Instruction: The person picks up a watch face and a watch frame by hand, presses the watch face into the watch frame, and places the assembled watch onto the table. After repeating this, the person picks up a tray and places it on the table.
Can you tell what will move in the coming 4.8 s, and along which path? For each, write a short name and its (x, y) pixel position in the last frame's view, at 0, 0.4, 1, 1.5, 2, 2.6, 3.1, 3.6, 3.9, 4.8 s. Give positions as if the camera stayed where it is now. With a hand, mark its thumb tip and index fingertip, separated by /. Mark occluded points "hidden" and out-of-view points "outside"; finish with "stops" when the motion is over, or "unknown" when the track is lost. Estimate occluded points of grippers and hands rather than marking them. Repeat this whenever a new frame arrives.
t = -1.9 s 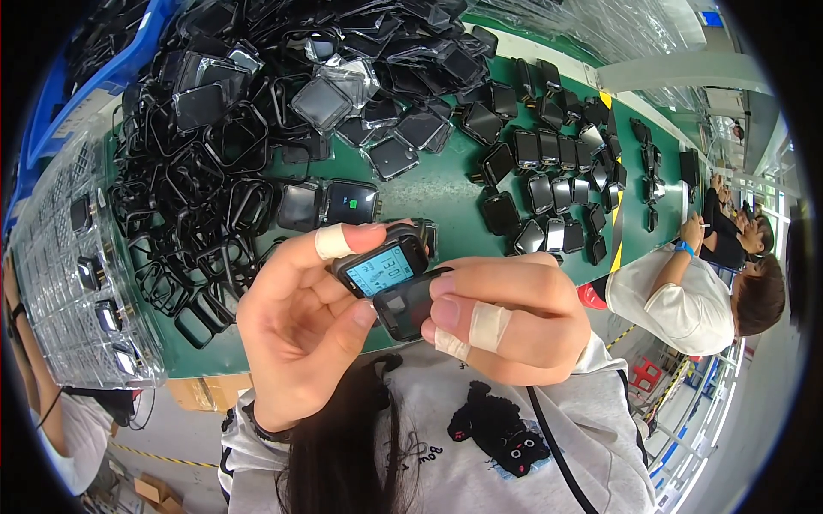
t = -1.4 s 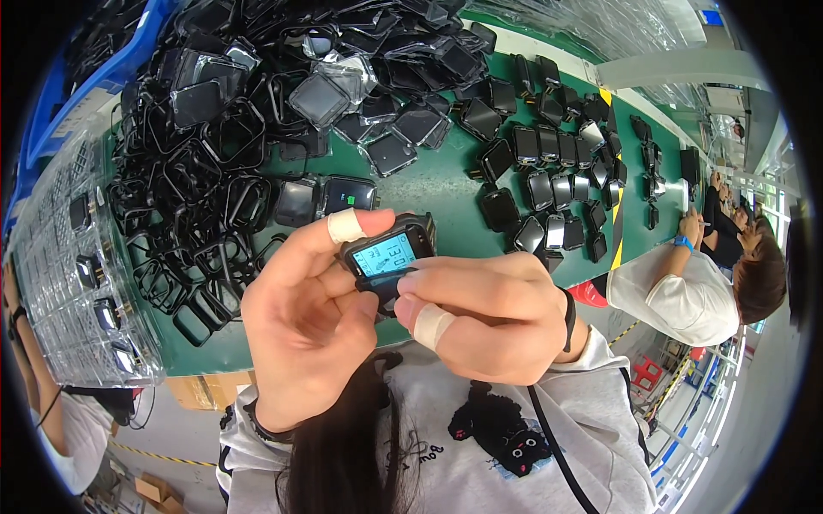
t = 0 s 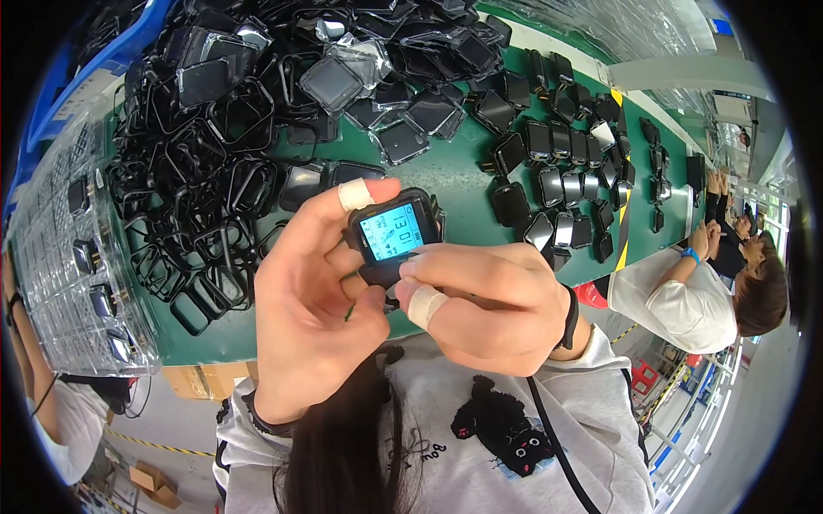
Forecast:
black smartwatch body: (392, 229) (395, 227) (404, 230) (399, 233) (411, 271) (429, 273) (455, 282) hidden hidden hidden
dark glass watch face: (388, 271) (390, 280) (422, 245) (401, 245) (411, 278) (429, 278) (455, 282) hidden hidden hidden
black smartwatch body: (355, 177) (355, 177) (355, 177) (355, 177) (355, 177) (355, 177) (355, 177) (290, 211) (254, 232) (346, 230)
black watch frame: hidden hidden hidden hidden hidden hidden hidden hidden (317, 185) (347, 230)
left hand: (395, 284)/(376, 182) (375, 300)/(376, 173) (386, 280)/(395, 179) (402, 270)/(379, 189) (403, 277)/(388, 248) (397, 270)/(395, 243) (442, 286)/(440, 261) (380, 248)/(391, 179) (232, 264)/(224, 190) (338, 266)/(313, 198)
right hand: (419, 288)/(430, 306) (424, 286)/(433, 302) (429, 258)/(435, 208) (411, 264)/(410, 206) (414, 285)/(433, 255) (433, 291)/(450, 247) (496, 237)/(505, 198) (469, 230)/(450, 218) (329, 166)/(322, 143) (376, 240)/(350, 197)

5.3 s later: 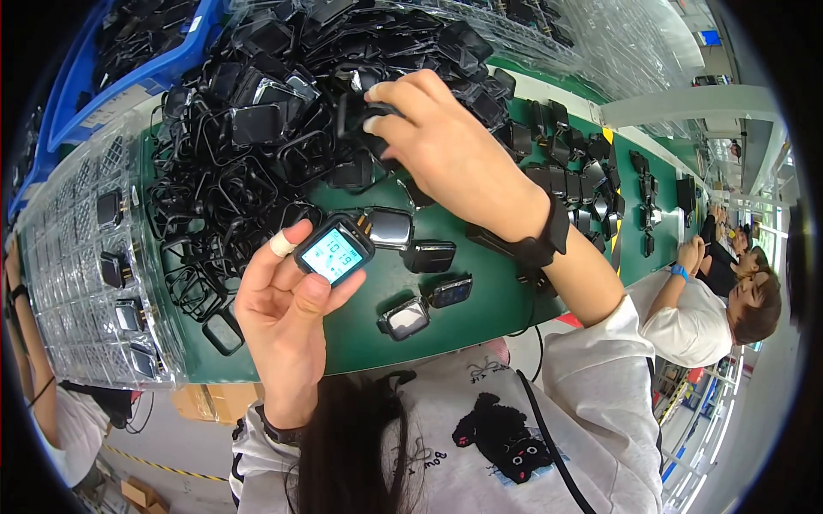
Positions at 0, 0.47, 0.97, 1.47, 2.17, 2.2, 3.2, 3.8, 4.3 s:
black smartwatch body: (334, 253) (396, 234) (418, 245) (424, 260) (432, 280) (434, 283) (490, 239) hidden hidden
black watch frame: (334, 253) (404, 235) (429, 245) (435, 259) (445, 280) (448, 282) (500, 239) hidden hidden
dark glass watch face: (366, 118) (416, 225) (424, 245) (431, 263) (439, 283) (442, 285) (496, 239) hidden hidden
black smartwatch body: hidden hidden hidden hidden hidden hidden hidden (310, 251) (392, 265)
black watch frame: hidden hidden hidden hidden hidden hidden hidden (392, 175) (392, 263)
left hand: (317, 275)/(298, 221) (376, 255)/(366, 199) (384, 260)/(388, 213) (420, 287)/(389, 233) (413, 275)/(390, 224) (413, 275)/(395, 233) (472, 254)/(464, 213) (306, 265)/(290, 226) (393, 292)/(372, 238)
right hand: (403, 151)/(373, 124) (440, 253)/(434, 224) (441, 247)/(438, 216) (434, 274)/(429, 241) (434, 286)/(435, 259) (434, 287)/(437, 263) (504, 258)/(515, 207) (421, 199)/(414, 187) (397, 256)/(391, 228)

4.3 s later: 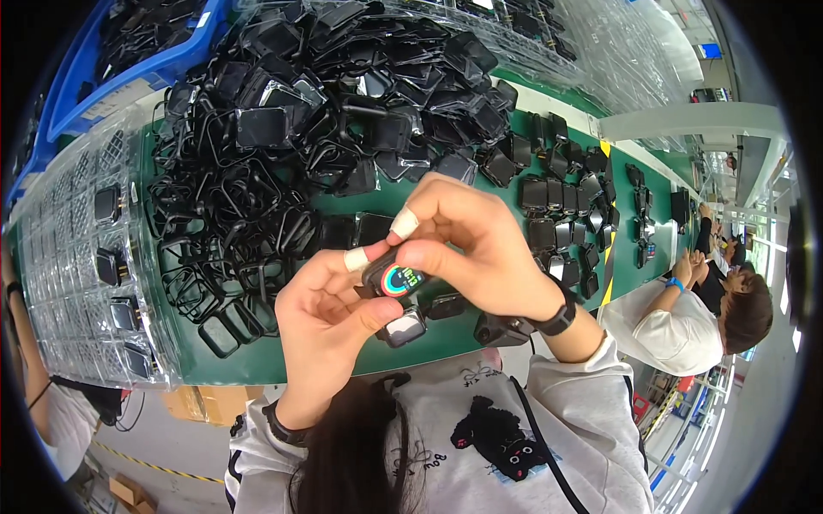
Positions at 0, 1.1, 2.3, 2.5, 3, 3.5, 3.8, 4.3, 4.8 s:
black smartwatch body: (396, 274) (412, 253) (445, 275) (440, 254) (454, 275) (445, 273) (438, 275) (436, 278) (441, 267)
black watch frame: (396, 271) (412, 253) (445, 275) (440, 254) (454, 275) (445, 273) (438, 275) (436, 278) (441, 267)
dark glass watch face: hidden (450, 290) (456, 291) (466, 323) (466, 309) (453, 308) (442, 311) (435, 317) (455, 284)
left hand: (396, 300)/(377, 246) (408, 286)/(388, 219) (418, 292)/(417, 240) (410, 276)/(413, 242) (430, 325)/(441, 296) (427, 326)/(431, 313) (414, 324)/(422, 309) (411, 327)/(423, 309) (415, 314)/(427, 235)
right hand: (402, 265)/(396, 237) (475, 291)/(483, 274) (468, 296)/(481, 270) (480, 313)/(492, 302) (483, 322)/(510, 324) (479, 324)/(499, 322) (471, 325)/(484, 329) (466, 322)/(495, 335) (474, 289)/(482, 262)

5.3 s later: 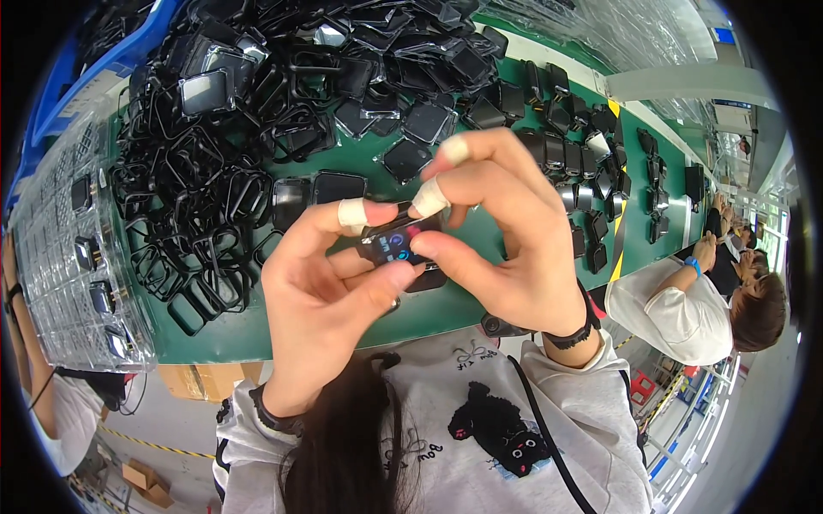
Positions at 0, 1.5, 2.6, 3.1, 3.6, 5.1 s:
black smartwatch body: (399, 242) (474, 279) (519, 279) (475, 241) (466, 240) (466, 240)
black watch frame: (399, 242) (471, 279) (515, 279) (472, 242) (466, 238) (466, 238)
dark glass watch face: (401, 242) (474, 282) (519, 281) (475, 241) (466, 240) (466, 240)
black smartwatch body: hidden hidden hidden hidden (219, 275) (321, 236)
left hand: (400, 277)/(381, 203) (464, 290)/(433, 270) (509, 301)/(515, 264) (461, 238)/(465, 210) (201, 304)/(199, 220) (296, 251)/(302, 202)
right hand: (425, 240)/(428, 198) (459, 306)/(479, 257) (517, 294)/(532, 243) (508, 272)/(509, 228) (350, 271)/(321, 259) (448, 169)/(444, 104)

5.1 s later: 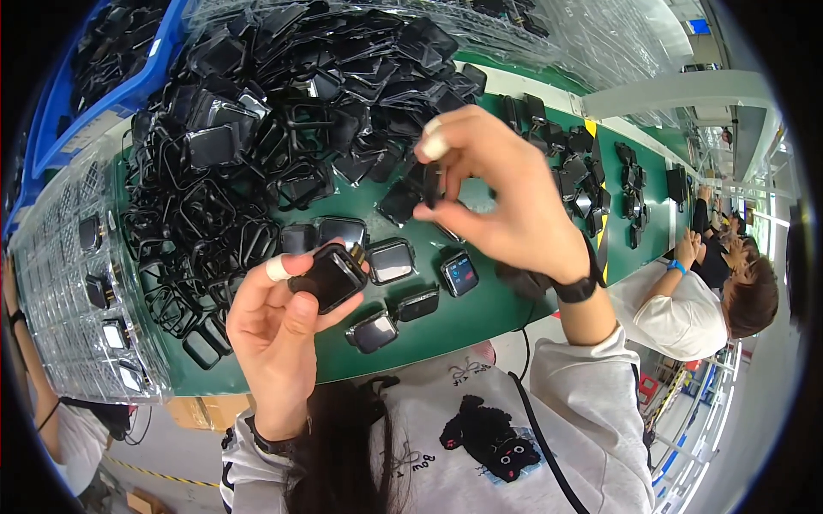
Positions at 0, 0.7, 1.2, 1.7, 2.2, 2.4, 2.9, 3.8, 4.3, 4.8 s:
black smartwatch body: (328, 279) (383, 259) (411, 265) (408, 286) (422, 303) (444, 292) (475, 299) hidden hidden hidden
black watch frame: (431, 184) (447, 282) (417, 260) (408, 290) (422, 305) (444, 295) (475, 299) hidden hidden hidden
black smartwatch body: hidden hidden hidden hidden hidden hidden hidden (385, 279) (253, 263) (334, 294)
left hand: (308, 294)/(308, 248) (362, 280)/(355, 230) (400, 303)/(394, 222) (400, 301)/(380, 252) (405, 310)/(398, 288) (419, 311)/(412, 264) (442, 297)/(465, 293) (347, 300)/(353, 232) (251, 295)/(229, 245) (329, 323)/(305, 266)
right hand: (436, 210)/(430, 153) (458, 307)/(480, 265) (408, 269)/(432, 229) (404, 311)/(412, 266) (413, 331)/(425, 286) (436, 330)/(447, 271) (458, 312)/(472, 299) (394, 304)/(403, 243) (355, 304)/(341, 288) (350, 265)/(339, 247)

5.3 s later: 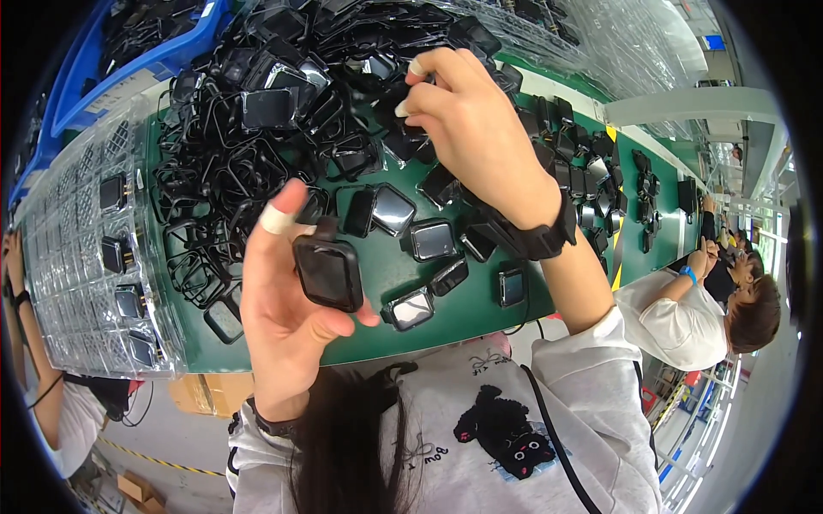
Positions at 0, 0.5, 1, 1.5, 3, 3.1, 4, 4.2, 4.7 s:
black smartwatch body: (328, 271) (382, 236) (415, 236) (421, 236) (443, 222) (445, 225) (466, 260) (480, 271) (458, 268)
black watch frame: (328, 271) (382, 236) (415, 236) (421, 236) (443, 222) (445, 225) (466, 260) (480, 271) (458, 268)
dark glass watch face: (396, 105) (441, 239) (489, 275) (483, 267) (477, 252) (468, 249) (467, 267) (480, 274) (458, 270)
left hand: (355, 330)/(296, 194) (424, 282)/(352, 192) (430, 269)/(395, 184) (438, 272)/(394, 189) (425, 258)/(428, 189) (429, 259)/(428, 187) (456, 271)/(445, 233) (462, 273)/(463, 250) (424, 273)/(443, 244)
right hand: (426, 122)/(406, 103) (494, 241)/(478, 234) (503, 284)/(527, 278) (499, 282)/(521, 273) (480, 258)/(501, 226) (477, 260)/(495, 222) (468, 283)/(479, 247) (474, 284)/(492, 256) (452, 289)/(469, 251)

